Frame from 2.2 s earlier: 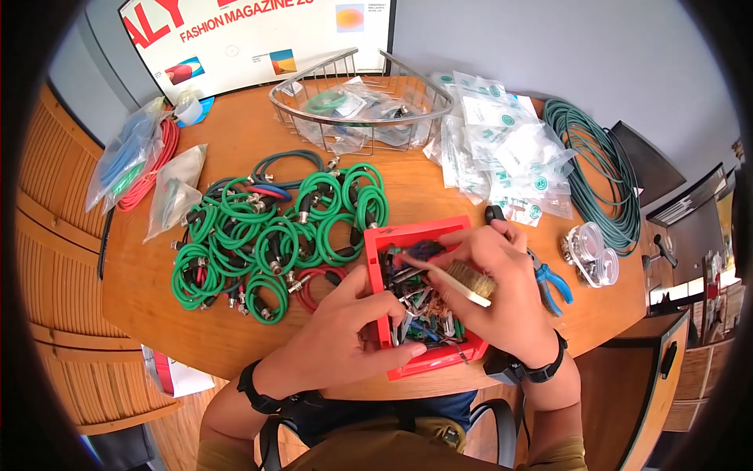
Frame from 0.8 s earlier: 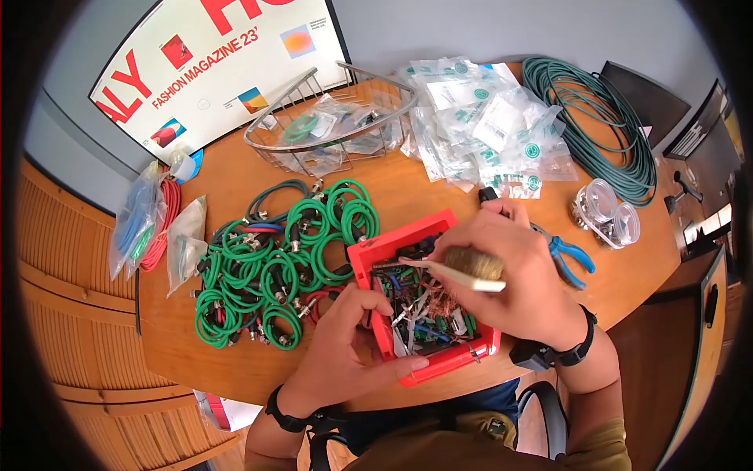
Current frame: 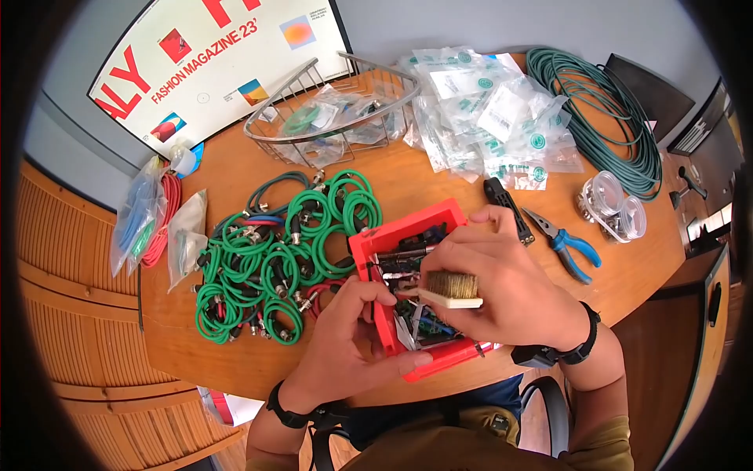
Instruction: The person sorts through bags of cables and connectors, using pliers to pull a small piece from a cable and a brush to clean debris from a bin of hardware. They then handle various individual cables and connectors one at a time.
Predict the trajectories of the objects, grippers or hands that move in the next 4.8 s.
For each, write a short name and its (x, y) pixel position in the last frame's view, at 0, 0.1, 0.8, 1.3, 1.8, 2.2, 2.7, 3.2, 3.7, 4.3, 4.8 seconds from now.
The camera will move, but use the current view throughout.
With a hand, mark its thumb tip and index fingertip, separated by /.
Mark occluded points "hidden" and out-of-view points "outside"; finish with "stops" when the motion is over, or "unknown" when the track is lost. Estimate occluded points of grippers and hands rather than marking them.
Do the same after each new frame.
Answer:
red plastic parts bin: (420, 288) (421, 287) (420, 285) (417, 286) (419, 285) (422, 284) (423, 289) (423, 295) (439, 325) (405, 269) (194, 177)
cream-handled wire brush: (447, 291) (452, 284) (461, 305) (460, 310) (467, 302) (510, 254) (418, 297) (414, 312) (441, 353) (426, 313) (188, 184)
left hand: (416, 363)/(390, 302) (420, 360)/(390, 303) (424, 363)/(390, 303) (424, 365)/(390, 302) (427, 371)/(391, 304) (428, 379)/(415, 277) (425, 362)/(337, 233) (417, 359)/(336, 235) (403, 401)/(298, 266) (378, 378)/(375, 355) (307, 413)/(293, 386)
right hand: (439, 306)/(431, 278) (444, 296)/(436, 267) (458, 306)/(437, 282) (459, 315)/(440, 295) (462, 322)/(446, 288) (483, 291)/(468, 197) (442, 311)/(437, 219) (460, 292)/(490, 271) (503, 287)/(515, 299) (479, 238)/(478, 252) (197, 149)/(213, 150)

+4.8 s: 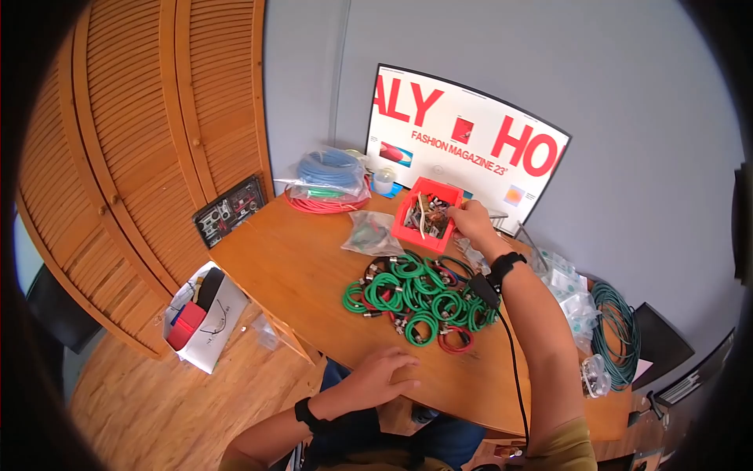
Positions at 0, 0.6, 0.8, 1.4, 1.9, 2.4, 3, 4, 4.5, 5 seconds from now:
yellow and black screwdriver: (536, 382) (536, 382) (536, 382) (536, 382) (536, 382) (536, 382) (536, 382) (536, 382) (536, 382) (560, 386)
left hand: (418, 384)/(416, 365) (411, 386)/(407, 348) (412, 388)/(406, 348) (388, 342)/(445, 345) (459, 406)/(489, 409) outside/(523, 458) (480, 443)/(499, 419) (436, 404)/(451, 369) (453, 405)/(462, 385) (485, 407)/(490, 377)
right hand: (450, 209)/(451, 217) (449, 212)/(452, 212) (448, 212)/(451, 211) (462, 348)/(469, 309) (424, 461)/(451, 418) outside/(508, 433) (451, 468)/(479, 433) (436, 455)/(451, 408) (544, 392)/(555, 381) (556, 401)/(564, 393)

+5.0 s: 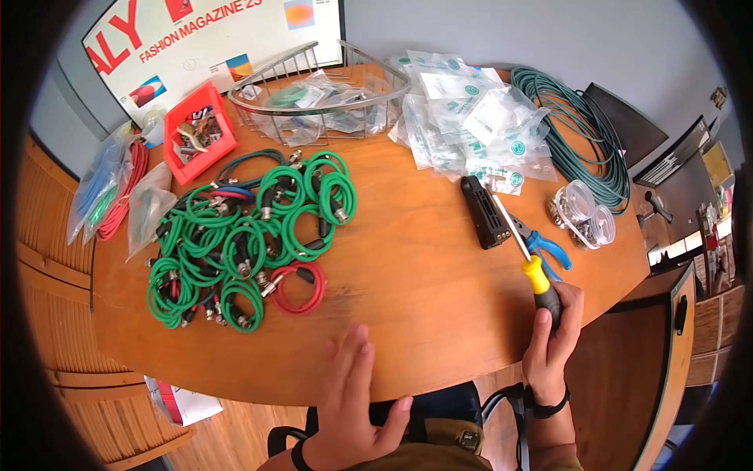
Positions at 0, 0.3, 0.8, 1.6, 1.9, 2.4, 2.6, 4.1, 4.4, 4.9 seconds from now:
yellow and black screwdriver: (535, 273) (562, 282) (511, 289) (520, 258) stops
clear labelled plastic bag: (488, 117) (488, 117) (488, 117) (488, 117) (488, 117) (488, 117) (500, 117) (300, 171) (307, 189) (307, 191)
left hand: (400, 396)/(374, 349) (433, 382)/(395, 329) (442, 382)/(401, 331) (384, 415)/(370, 422) (304, 403)/(275, 391) (259, 351)/(189, 255) (258, 281)/(238, 201) (301, 209)/(314, 181) (307, 208)/(317, 180) (290, 204)/(313, 180)
right hand: (540, 307)/(548, 284) (559, 313)/(567, 290) (522, 316)/(535, 291) (530, 298)/(555, 270) (465, 310)/(475, 273) (450, 201)/(472, 180) (500, 139)/(519, 128) (393, 203)/(416, 194) (376, 229)/(404, 221) (383, 222)/(382, 200)

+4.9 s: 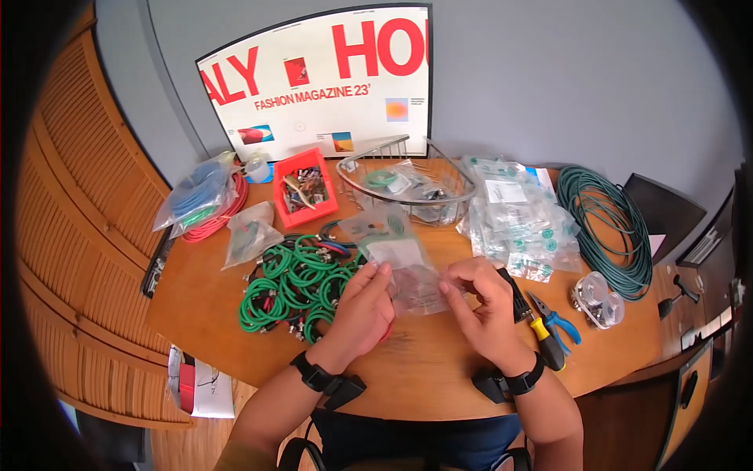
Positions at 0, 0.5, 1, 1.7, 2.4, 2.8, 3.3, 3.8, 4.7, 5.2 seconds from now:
clear labelled plastic bag: (394, 259) (409, 268) (353, 257) (394, 250) (422, 253) (428, 268) (432, 276) (447, 240) (427, 187) (427, 187)
coiled green cable: (412, 268) (412, 268) (412, 268) (451, 276) (443, 257) (416, 280) (420, 288) (442, 248) (438, 191) (438, 191)
left hand: (386, 267)/(402, 254) (416, 302)/(380, 262) (330, 260)/(330, 228) (393, 280)/(365, 235) (410, 284)/(400, 240) (410, 282)/(425, 269) (407, 284)/(417, 266) (424, 302)/(420, 254) (344, 246)/(341, 232) (387, 265)/(379, 234)
right hand: (444, 288)/(446, 275) (435, 293)/(452, 278) (421, 286)/(433, 270) (458, 295)/(459, 273) (458, 274)/(459, 250) (454, 273)/(445, 260) (428, 297)/(460, 271) (455, 257)/(461, 248) (419, 248)/(417, 232) (425, 261)/(429, 252)

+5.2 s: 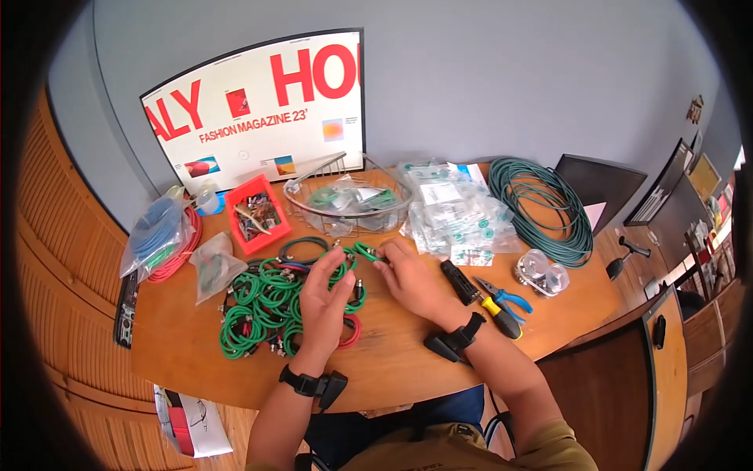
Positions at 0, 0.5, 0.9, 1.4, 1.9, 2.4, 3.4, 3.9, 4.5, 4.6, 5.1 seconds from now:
coiled green cable: (364, 253) (357, 268) (361, 273) (362, 275) (364, 276) (392, 273) (420, 260) (403, 273) (389, 286) (391, 283) (380, 294)
clear labelled plastic bag: (440, 193) (440, 193) (444, 210) (351, 257) (355, 275) (354, 283) (368, 281) (364, 274) (374, 292) stops
left hand: (346, 275)/(334, 249) (350, 276)/(348, 258) (355, 278)/(349, 258) (359, 287)/(365, 272) (359, 287)/(363, 276) (366, 294)/(364, 271) (378, 290)/(367, 271) (373, 290)/(369, 266) (348, 270)/(374, 268) stops
right hand: (378, 266)/(380, 258) (431, 230)/(442, 217) (446, 237)/(453, 235) (394, 304)/(385, 294) (393, 294)/(387, 268) (399, 277)/(395, 270) (427, 249)/(428, 255) (411, 264)/(407, 267) (402, 277)/(405, 274) (402, 278)/(405, 273) (404, 283)/(401, 267)

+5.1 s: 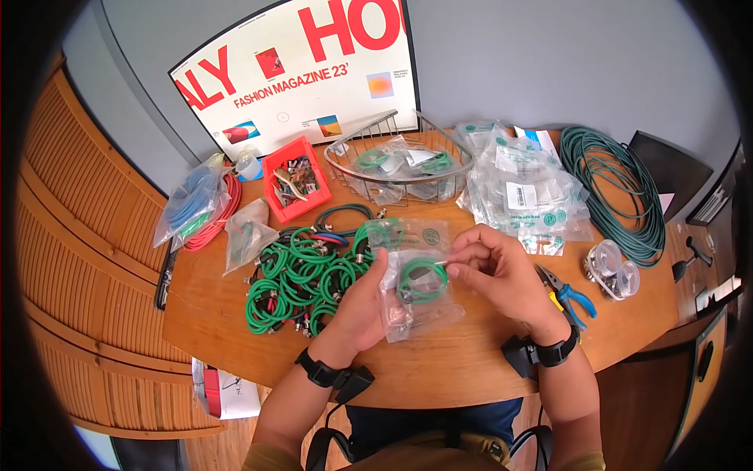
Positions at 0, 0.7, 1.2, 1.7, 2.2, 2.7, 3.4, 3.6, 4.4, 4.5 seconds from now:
coiled green cable: (421, 280) (412, 266) (408, 262) (412, 257) (412, 247) (410, 243) (402, 245) (396, 242) (402, 247) (402, 247)
clear labelled plastic bag: (414, 278) (405, 267) (402, 257) (409, 253) (408, 248) (407, 245) (400, 249) stops
left hand: (381, 246)/(424, 251) (374, 249)/(413, 238) (366, 244)/(397, 228) (379, 251)/(398, 236) (409, 281)/(397, 234) (424, 293)/(398, 230) (392, 262)/(387, 228) stops
right hand: (453, 269)/(450, 250) (448, 265)/(448, 251) (453, 262)/(452, 252) (469, 245)/(474, 226) (432, 282)/(451, 223) (437, 272)/(457, 229) (448, 266)/(447, 245) (440, 276)/(434, 264) (438, 294)/(436, 279) (440, 291)/(438, 276)

